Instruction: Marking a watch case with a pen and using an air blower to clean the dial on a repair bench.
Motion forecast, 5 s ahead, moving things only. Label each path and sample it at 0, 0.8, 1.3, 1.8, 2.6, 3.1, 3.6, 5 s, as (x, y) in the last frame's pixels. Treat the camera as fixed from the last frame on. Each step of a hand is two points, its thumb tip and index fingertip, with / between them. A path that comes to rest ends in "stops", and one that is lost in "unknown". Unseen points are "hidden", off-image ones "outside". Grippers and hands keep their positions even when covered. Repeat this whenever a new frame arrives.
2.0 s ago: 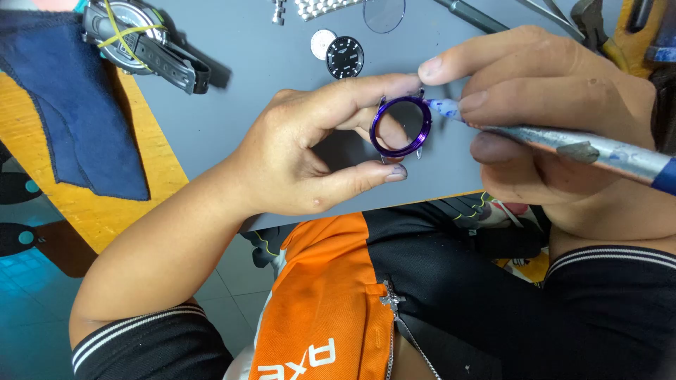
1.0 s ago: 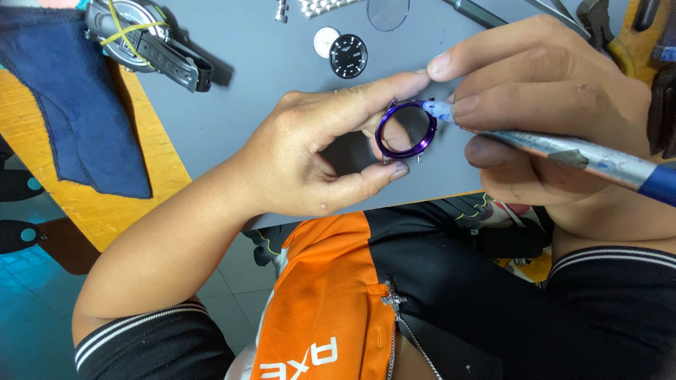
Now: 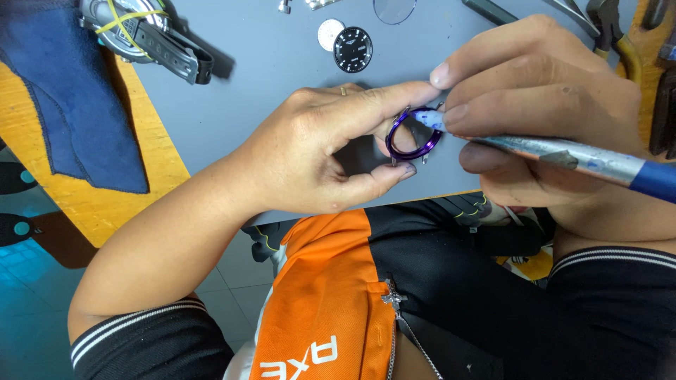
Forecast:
purple-inked metal watch case: (415, 134) (414, 127) (409, 151) (394, 138) (378, 126) (380, 131) (379, 133) (385, 139)
blue and silver marker pen: (570, 154) (581, 153) (485, 134) (501, 124) (596, 140) (586, 146) (578, 149) (550, 157)
left hand: (408, 161)/(429, 90) (407, 164)/(429, 85) (402, 205)/(418, 114) (369, 191)/(417, 94) (342, 87)/(421, 126) (352, 92)/(401, 153) (357, 98)/(405, 149) (370, 90)/(423, 141)
right hand: (466, 157)/(456, 120) (491, 169)/(468, 123) (422, 197)/(440, 134) (418, 192)/(459, 131) (521, 166)/(490, 106) (487, 166)/(475, 119) (478, 161)/(464, 122) (465, 171)/(449, 120)

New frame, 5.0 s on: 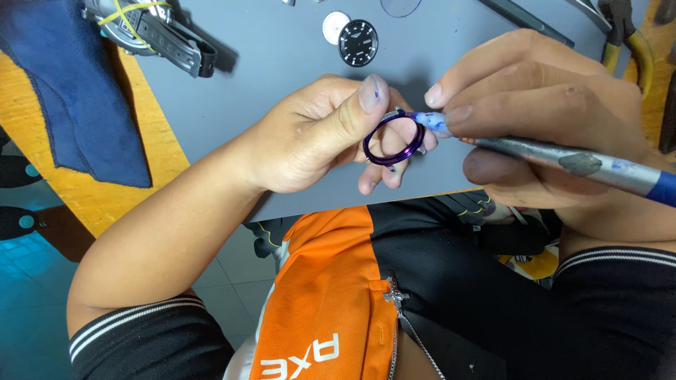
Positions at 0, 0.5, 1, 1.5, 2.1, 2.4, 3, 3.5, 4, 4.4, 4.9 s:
purple-inked metal watch case: (394, 139) (390, 134) (391, 135) (396, 132) (388, 120) (383, 131) (422, 123) (439, 113) (432, 122) stops
blue and silver marker pen: (562, 159) (547, 175) (534, 182) (516, 194) (551, 106) (473, 117) (528, 98) (558, 92) (616, 140) (577, 170) (566, 174)
left hand: (381, 90)/(432, 142) (375, 83)/(425, 140) (379, 87)/(391, 147) (386, 89)/(406, 140) (357, 45)/(438, 117) (349, 54)/(384, 172) (360, 141)/(448, 100) (419, 171)/(417, 54) (418, 175)/(420, 78) (421, 175)/(430, 81) (423, 168)/(436, 82)
right hand: (475, 172)/(460, 121) (456, 169)/(444, 126) (441, 181)/(427, 138) (436, 190)/(418, 155) (486, 136)/(496, 94) (402, 174)/(426, 115) (431, 166)/(494, 115) (431, 152)/(521, 96) (595, 173)/(590, 106) (513, 182)/(496, 127) (500, 191)/(477, 132)

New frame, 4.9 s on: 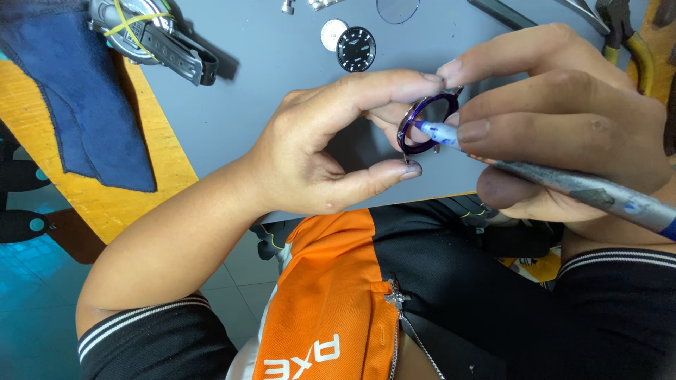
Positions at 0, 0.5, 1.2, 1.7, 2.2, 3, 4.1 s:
purple-inked metal watch case: (428, 123) (426, 122) (428, 118) (429, 113) (426, 105) (409, 81) (407, 79)
blue and silver marker pen: (560, 180) (558, 184) (563, 178) (593, 150) (590, 107) (551, 140) (520, 148)
left hand: (415, 171)/(426, 84) (415, 165)/(423, 82) (415, 156)/(427, 83) (413, 159)/(423, 69) (409, 162)/(402, 43) (386, 132)/(384, 84) (382, 134)/(376, 102)
right hand: (491, 197)/(469, 136) (491, 197)/(471, 137) (497, 187)/(479, 132) (523, 156)/(510, 99) (524, 102)/(529, 42) (493, 130)/(492, 69) (466, 128)/(454, 77)

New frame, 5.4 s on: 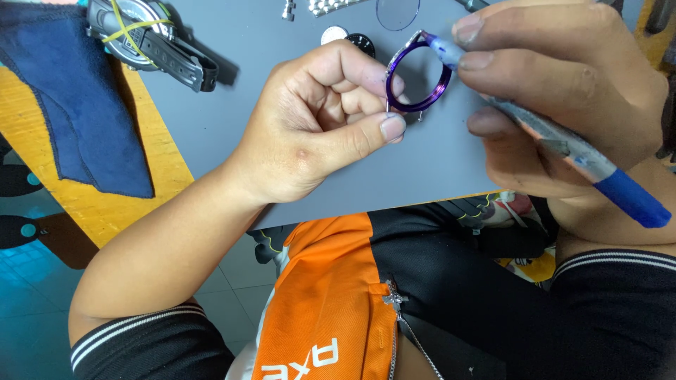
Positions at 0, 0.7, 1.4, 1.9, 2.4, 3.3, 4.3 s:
blue and silver marker pen: (544, 130) (538, 136) (541, 137) (550, 128) (602, 96) (590, 121) (598, 118)
right hand: (486, 122)/(474, 66) (477, 124)/(454, 76) (475, 124)/(461, 76) (488, 110)/(482, 66) (546, 94)/(537, 35) (519, 105)/(504, 50) (532, 99)/(517, 45)

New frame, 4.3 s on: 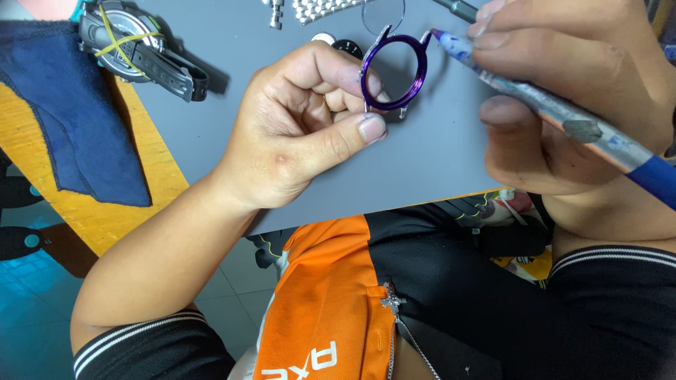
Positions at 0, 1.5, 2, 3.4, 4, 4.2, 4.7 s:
purple-inked metal watch case: (393, 73) (383, 68) (396, 92) (336, 97) (366, 91) (368, 98) (373, 98)
blue and silver marker pen: (565, 116) (508, 83) (472, 88) (486, 82) (424, 83) (424, 90) (420, 94)
left hand: (377, 126)/(369, 93) (371, 129)/(359, 94) (380, 154)/(368, 115) (342, 85)/(376, 26) (308, 136)/(353, 6) (320, 151)/(354, 9) (343, 142)/(355, 15)
right hand: (500, 100)/(485, 48) (410, 144)/(475, 45) (401, 128)/(441, 81) (429, 115)/(449, 43) (349, 122)/(388, 65) (348, 140)/(391, 71) (355, 127)/(384, 70)

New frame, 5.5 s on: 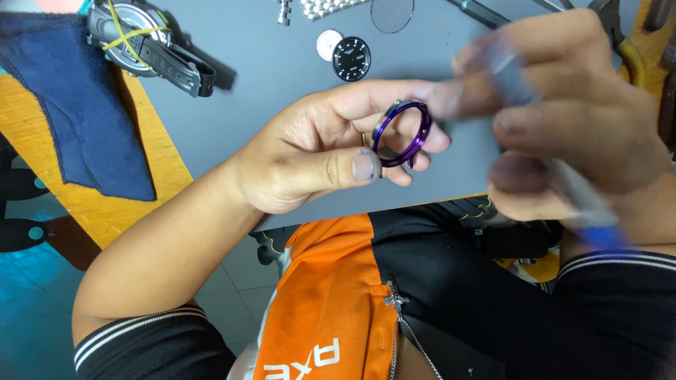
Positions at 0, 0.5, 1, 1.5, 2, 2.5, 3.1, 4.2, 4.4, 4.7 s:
blue and silver marker pen: (549, 153) (543, 179) (517, 182) (530, 182) (531, 184) (533, 179) (536, 180) (581, 148) (571, 164) (573, 161)
left hand: (379, 171)/(432, 93) (378, 170)/(430, 100) (374, 170)/(429, 107) (376, 173)/(429, 113) (378, 175)/(432, 114) (378, 176)/(431, 121) (375, 174)/(425, 129) (375, 172)/(426, 107) (375, 169)/(428, 105) (374, 165)/(416, 129)
right hand: (488, 191)/(492, 122) (469, 174)/(464, 124) (434, 171)/(441, 130) (451, 174)/(442, 130) (453, 185)/(445, 134) (460, 174)/(453, 130) (461, 178)/(451, 131) (520, 159)/(515, 97) (508, 166)/(492, 123) (505, 162)/(492, 114)

